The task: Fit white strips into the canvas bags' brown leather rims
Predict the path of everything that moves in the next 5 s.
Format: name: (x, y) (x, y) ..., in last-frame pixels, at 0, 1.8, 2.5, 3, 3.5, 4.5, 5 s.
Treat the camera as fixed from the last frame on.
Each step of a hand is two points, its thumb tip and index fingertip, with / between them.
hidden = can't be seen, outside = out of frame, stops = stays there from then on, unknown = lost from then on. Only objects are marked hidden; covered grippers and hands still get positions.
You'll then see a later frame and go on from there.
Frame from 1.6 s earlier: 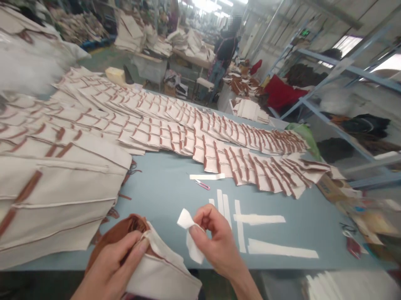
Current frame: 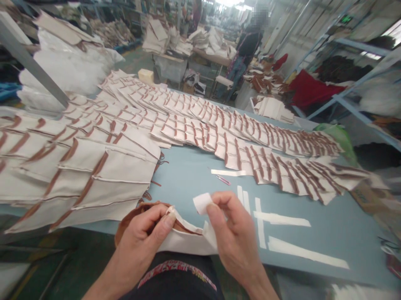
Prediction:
canvas bag with brown leather rim: (169, 232) (155, 229) (136, 223) (152, 227) (155, 240) (146, 267) (150, 293)
white strip: (206, 213) (181, 221) (174, 218) (167, 226) (165, 235) (167, 281) outside
left hand: (177, 213)/(178, 233) (165, 212)/(167, 226) (161, 220)/(170, 229) (159, 218)/(164, 229) (166, 215)/(154, 232) unknown
right hand: (206, 207)/(204, 216) (174, 208)/(174, 220) (168, 216)/(177, 224) (170, 205)/(175, 220) (165, 210)/(169, 229) outside/(155, 253) (143, 257)/(181, 283)

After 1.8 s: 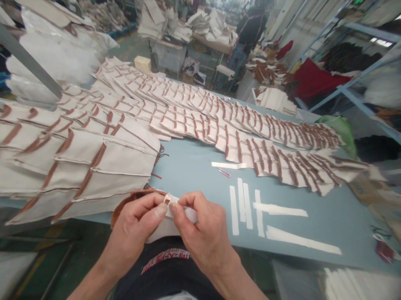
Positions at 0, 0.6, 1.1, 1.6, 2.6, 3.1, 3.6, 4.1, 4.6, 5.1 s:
canvas bag with brown leather rim: (157, 220) (137, 214) (154, 218) (157, 230) (149, 257) (153, 282) (156, 282) (159, 262) (159, 253) (151, 278)
white strip: (183, 212) (176, 209) (169, 217) (167, 225) (170, 270) outside outside outside hidden hidden
left hand: (167, 203)/(168, 217) (163, 211)/(172, 220) (161, 209)/(166, 220) (168, 206)/(156, 222) unknown
right hand: (175, 199)/(176, 211) (169, 206)/(178, 215) (171, 196)/(177, 211) (166, 201)/(170, 219) (126, 291)/(157, 243) (145, 247)/(185, 271) (166, 282)/outside (163, 285)/(178, 293) outside outside

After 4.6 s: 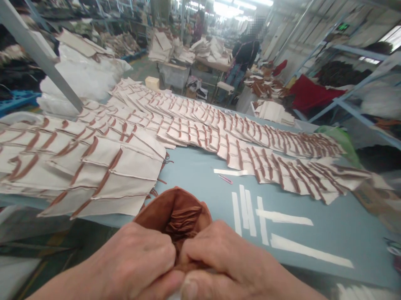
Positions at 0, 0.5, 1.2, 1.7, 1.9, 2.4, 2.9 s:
canvas bag with brown leather rim: (174, 227) (168, 245) (162, 270) (181, 282) (197, 270) (162, 256) (207, 269)
white strip: hidden hidden hidden outside (249, 273) hidden hidden
left hand: (179, 267)/(154, 291) outside (147, 224)/(137, 248) (137, 225)/(130, 239) (161, 235)/(133, 242) (191, 212)/(156, 216) (164, 235)/(169, 246)
right hand: (170, 283)/(197, 290) outside unknown

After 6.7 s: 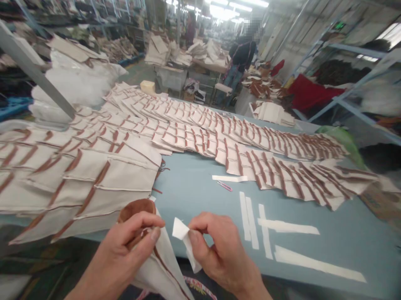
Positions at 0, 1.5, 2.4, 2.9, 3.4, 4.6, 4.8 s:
canvas bag with brown leather rim: (154, 254) (153, 267) (145, 253) (147, 237) (149, 254) (144, 249) (145, 252)
white strip: (187, 242) (170, 245) (141, 213) (167, 261) (168, 237) (165, 235) (167, 232)
left hand: (157, 230)/(159, 231) (127, 231)/(141, 248) (144, 238)/(138, 256) (149, 228)/(150, 247) (155, 222)/(149, 246) (157, 223)/(151, 246) (153, 223)/(154, 241)
right hand: (186, 229)/(181, 243) (171, 235)/(173, 253) (156, 263)/(155, 279) (178, 253)/(174, 269) (169, 229)/(170, 247) (167, 228)/(170, 246) (167, 226)/(171, 244)

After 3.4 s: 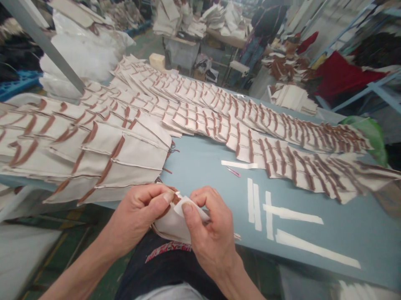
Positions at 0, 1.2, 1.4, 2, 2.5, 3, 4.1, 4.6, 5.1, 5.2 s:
canvas bag with brown leather rim: (170, 221) (164, 217) (166, 219) (157, 209) (150, 211) (145, 217) outside outside (174, 293) (174, 292)
white strip: (188, 208) (184, 206) (185, 204) (182, 208) (184, 214) (177, 221) outside outside outside outside
left hand: (175, 194)/(169, 214) (176, 195)/(169, 215) (172, 195)/(172, 211) (175, 208)/(177, 213) (173, 211)/(179, 215) (171, 220)/(180, 220) (167, 285)/(164, 299) (158, 274)/(155, 290) (166, 266)/(165, 278) (160, 258)/(159, 281)
right hand: (189, 201)/(190, 217) (185, 201)/(189, 216) (185, 199)/(190, 215) (181, 203)/(185, 218) (177, 208)/(183, 220) (179, 212)/(186, 228) outside/(177, 296) (168, 297)/(177, 291) (167, 297)/(181, 284) (169, 288)/(180, 281)

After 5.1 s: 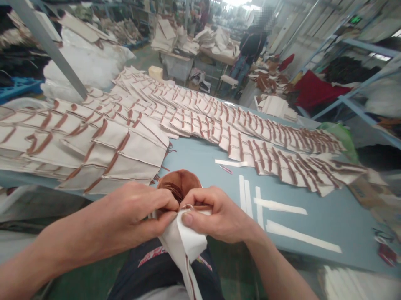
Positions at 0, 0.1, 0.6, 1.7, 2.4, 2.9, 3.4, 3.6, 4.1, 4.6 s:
canvas bag with brown leather rim: (180, 227) (180, 228) (182, 231) (190, 227) (190, 237) (187, 239) (185, 237) (186, 236) (200, 231) (205, 225)
white strip: (192, 236) (192, 236) (189, 237) (193, 233) (192, 247) (187, 247) (186, 250) (188, 245) (191, 246) (192, 243)
left hand: (173, 214)/(173, 223) (168, 211)/(167, 226) (170, 209)/(168, 217) (174, 205)/(182, 216) (175, 222)/(183, 228) (177, 210)/(169, 232) (181, 229)/(159, 235) (187, 213)/(168, 231) (201, 218)/(174, 227) (192, 220)/(169, 228)
right hand: (176, 220)/(185, 221) (177, 218)/(184, 221) (182, 217)/(191, 222) (193, 214)/(201, 219) (192, 227)/(200, 228) (195, 230)/(196, 234) (190, 227)/(190, 234) (192, 225)/(192, 232) (197, 229)/(204, 230) (207, 196)/(216, 213)

